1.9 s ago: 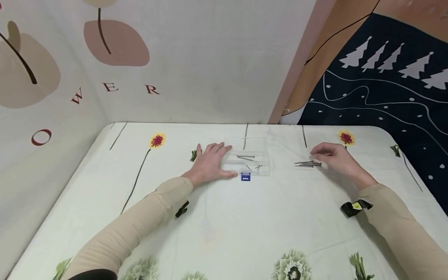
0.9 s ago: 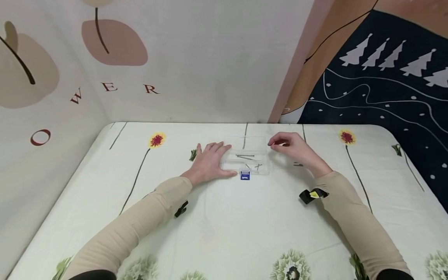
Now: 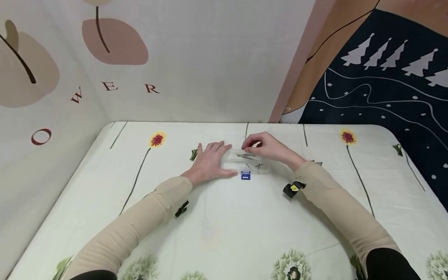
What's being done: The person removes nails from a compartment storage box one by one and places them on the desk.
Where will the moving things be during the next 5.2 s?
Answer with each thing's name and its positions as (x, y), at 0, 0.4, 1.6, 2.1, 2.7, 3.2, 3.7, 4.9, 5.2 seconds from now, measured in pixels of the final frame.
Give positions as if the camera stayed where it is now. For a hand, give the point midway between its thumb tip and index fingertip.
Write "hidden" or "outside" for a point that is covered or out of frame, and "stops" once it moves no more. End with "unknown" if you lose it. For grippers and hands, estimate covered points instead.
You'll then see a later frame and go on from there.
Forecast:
long metal nail: (246, 157) (247, 157) (250, 157) (255, 156) (264, 156) (271, 153) (284, 152) (315, 155) (311, 155)
right hand: (238, 149) (234, 152) (242, 156) (246, 154) (255, 150) (269, 146) (285, 143) (315, 148) (307, 149)

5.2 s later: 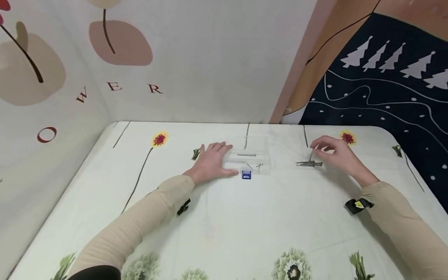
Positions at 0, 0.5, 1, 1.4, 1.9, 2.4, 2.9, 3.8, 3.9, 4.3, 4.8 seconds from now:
long metal nail: (311, 155) (297, 159) stops
right hand: (307, 149) (297, 152) (280, 155) (263, 157) (242, 159) (229, 158) (224, 161) (229, 161) (231, 161) (237, 160) (242, 156)

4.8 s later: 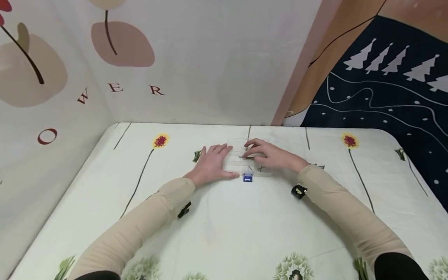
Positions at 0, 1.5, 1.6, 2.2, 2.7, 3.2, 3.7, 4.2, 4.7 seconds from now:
long metal nail: (251, 158) (271, 157) (271, 156) (291, 156) (304, 159) (313, 158) (316, 161) (309, 163) (306, 165)
right hand: (244, 158) (266, 149) (268, 149) (291, 148) (305, 153) (315, 154) (319, 156) (313, 162) (307, 162)

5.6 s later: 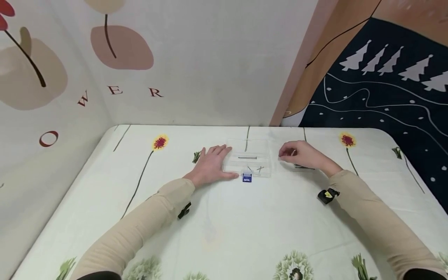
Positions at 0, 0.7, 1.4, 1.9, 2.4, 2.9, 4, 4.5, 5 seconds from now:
long metal nail: (247, 158) (247, 158) (243, 157) (238, 158) (237, 157) (235, 157) (233, 153) stops
right hand: (275, 157) (256, 163) (251, 165) (246, 165) (244, 162) (242, 163) (234, 152) (229, 151) (226, 149)

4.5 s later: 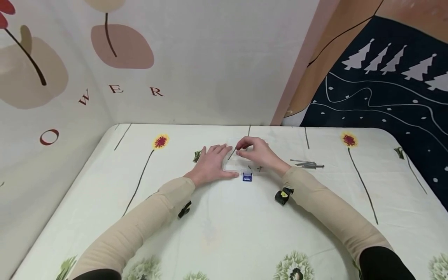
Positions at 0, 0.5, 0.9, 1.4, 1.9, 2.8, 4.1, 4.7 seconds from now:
long metal nail: (232, 154) (230, 154) (237, 152) (251, 156) (269, 156) (306, 163) (295, 174) (295, 174)
right hand: (230, 150) (227, 148) (233, 145) (249, 150) (269, 151) (303, 155) (301, 160) (280, 159)

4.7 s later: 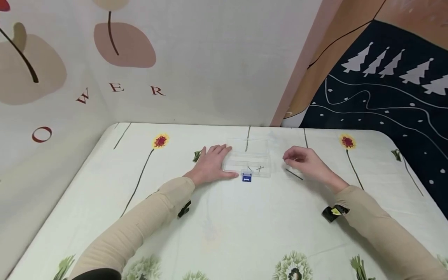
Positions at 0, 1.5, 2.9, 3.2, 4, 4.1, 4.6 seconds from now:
bunch of small nails: (257, 168) (254, 170) (259, 169) (263, 171) stops
right hand: (279, 160) (251, 176) (256, 174) (259, 176) stops

